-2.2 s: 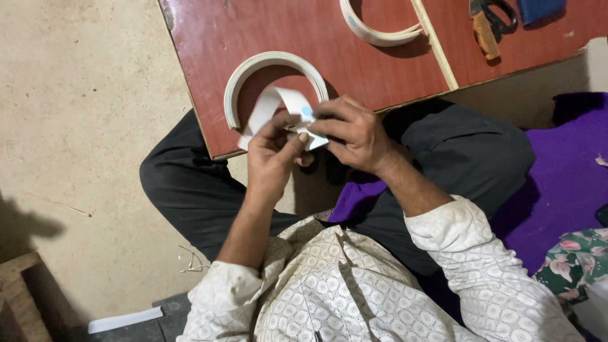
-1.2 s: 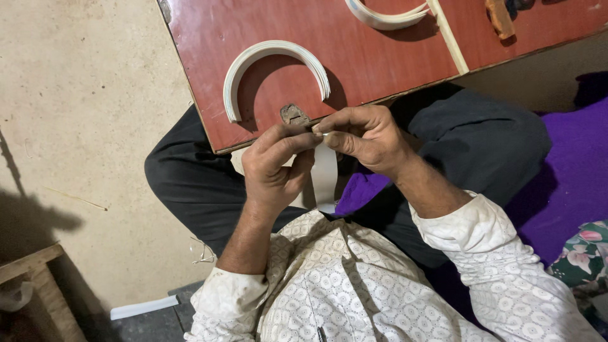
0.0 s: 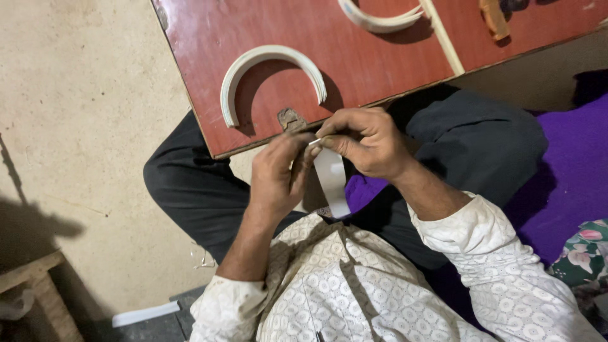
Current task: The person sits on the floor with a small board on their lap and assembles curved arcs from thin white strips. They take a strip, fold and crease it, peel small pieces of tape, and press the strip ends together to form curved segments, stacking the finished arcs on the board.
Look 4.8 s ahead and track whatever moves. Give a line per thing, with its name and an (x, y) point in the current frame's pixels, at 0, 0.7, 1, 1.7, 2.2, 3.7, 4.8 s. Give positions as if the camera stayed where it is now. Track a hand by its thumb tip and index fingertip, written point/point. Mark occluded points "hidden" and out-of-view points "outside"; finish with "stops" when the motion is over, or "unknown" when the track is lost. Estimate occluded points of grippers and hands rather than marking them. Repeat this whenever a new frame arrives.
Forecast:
white strip with blue print: (333, 182) (288, 172) (320, 178) (316, 177) (265, 124) (334, 150) (320, 124)
left hand: (315, 148)/(311, 142) (264, 142)/(262, 147) (296, 146)/(303, 149) (310, 165)/(303, 168) (231, 176)/(235, 171) (291, 190)/(293, 184) (252, 169)/(256, 156)
right hand: (325, 140)/(323, 137) (331, 110)/(332, 106) (329, 150)/(317, 132) (320, 159)/(312, 151) (358, 87)/(353, 85) (349, 87)/(346, 82) (332, 136)/(332, 124)

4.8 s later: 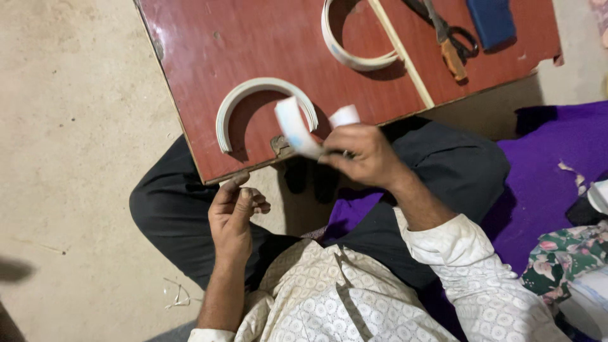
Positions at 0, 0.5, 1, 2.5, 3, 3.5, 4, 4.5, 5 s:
white strip with blue print: (313, 150) (324, 43) hidden hidden hidden hidden hidden hidden hidden
white strip with blue print and orange line: hidden hidden hidden (266, 103) (278, 197) (299, 231) (320, 254) (316, 260) (311, 266)
left hand: (246, 194)/(248, 181) (266, 200)/(270, 192) (268, 196)/(271, 189) (259, 187)/(259, 180) (267, 173)/(265, 164) (289, 182)/(286, 165) (287, 192)/(287, 180) (285, 199)/(284, 188) (288, 203)/(283, 193)
right hand: (325, 161)/(325, 151) (321, 46)/(331, 42) (311, 88)/(321, 76) (307, 106)/(307, 102) (288, 171)/(292, 161) (309, 161)/(309, 151) (301, 183)/(298, 174) (301, 190)/(296, 181) (296, 194)/(295, 186)

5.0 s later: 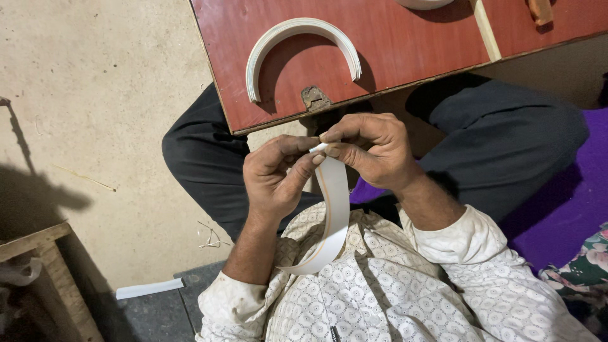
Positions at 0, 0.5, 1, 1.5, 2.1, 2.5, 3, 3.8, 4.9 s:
white strip with blue print and orange line: (337, 223) (341, 213) (294, 233) (325, 200) (381, 206) (370, 217) (311, 178) (291, 161) outside
left hand: (318, 158)/(314, 147) (321, 151)/(318, 145) (302, 143)/(297, 148) (286, 147)/(291, 149) (314, 170)/(310, 166) (312, 169)/(305, 171) (238, 169)/(245, 169) (208, 149)/(216, 143) (267, 148)/(277, 141)
right hand: (328, 149)/(328, 140) (334, 140)/(332, 135) (311, 138)/(309, 135) (320, 138)/(315, 132) (316, 161)/(313, 152) (319, 164)/(315, 156) (357, 92)/(358, 88) (331, 168)/(326, 155) outside

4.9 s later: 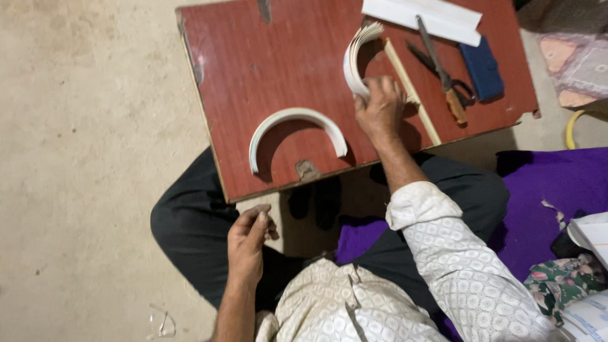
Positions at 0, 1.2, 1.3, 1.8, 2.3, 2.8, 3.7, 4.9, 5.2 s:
white strip with blue print and orange line: hidden (293, 116) (294, 117) (289, 196) (302, 227) (337, 264) stops
left hand: (263, 216)/(269, 209) (270, 217)/(275, 212) (268, 217)/(272, 211) (253, 184)/(224, 163) (235, 188)/(220, 174) (323, 216)/(323, 207) (322, 225)/(320, 219) (322, 229)/(322, 226) (321, 233)/(319, 235)
right hand: (358, 97)/(365, 84) (323, 117)/(328, 116) (325, 121)/(332, 121) (318, 208)/(319, 209) (335, 238)/(334, 237) (332, 214)/(326, 208) (336, 223)/(332, 216) (333, 224)/(333, 221) (334, 233)/(330, 224)

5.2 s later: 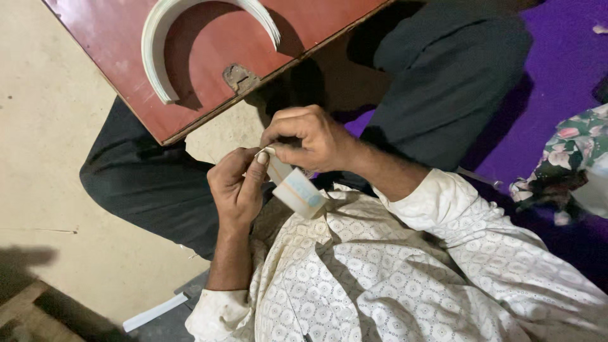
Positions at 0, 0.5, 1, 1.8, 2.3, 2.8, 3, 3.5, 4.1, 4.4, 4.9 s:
white strip with blue print and orange line: (293, 190) (292, 206) (311, 221) (301, 224) (298, 205) (234, 131) (252, 147) outside outside hidden hidden
left hand: (264, 154)/(265, 156) (236, 148)/(236, 152) (258, 150)/(266, 154) (256, 157)/(253, 155) (248, 141)/(238, 149) (169, 140)/(178, 128) (172, 150)/(178, 137) (209, 142)/(218, 132) (227, 140)/(232, 132) (187, 111)/(176, 107) (203, 46)/(182, 19)
right hand: (277, 152)/(271, 141) (272, 135)/(276, 126) (268, 143)/(253, 133) (276, 141)/(267, 134) (260, 113)/(264, 112) (268, 135)/(245, 101) (275, 143)/(265, 134) outside outside (276, 20)/outside (292, 36)/(297, 16)

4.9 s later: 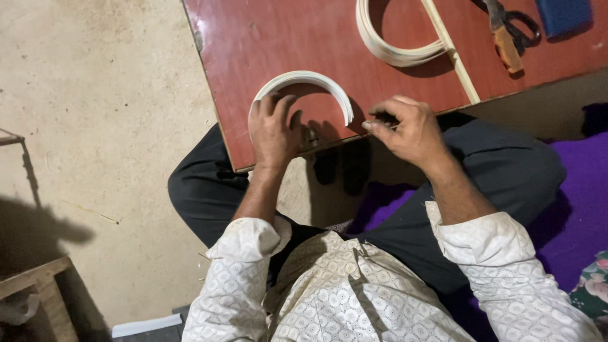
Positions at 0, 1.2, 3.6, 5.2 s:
plain white strip: hidden (331, 154) (325, 192) (291, 190)
left hand: (299, 115)/(293, 96) (314, 123)/(309, 113) (282, 155)/(281, 154) (256, 169)/(254, 168)
right hand: (368, 125)/(375, 113) (362, 141)/(363, 127) (326, 335)/(292, 336) (520, 276)/(530, 281)

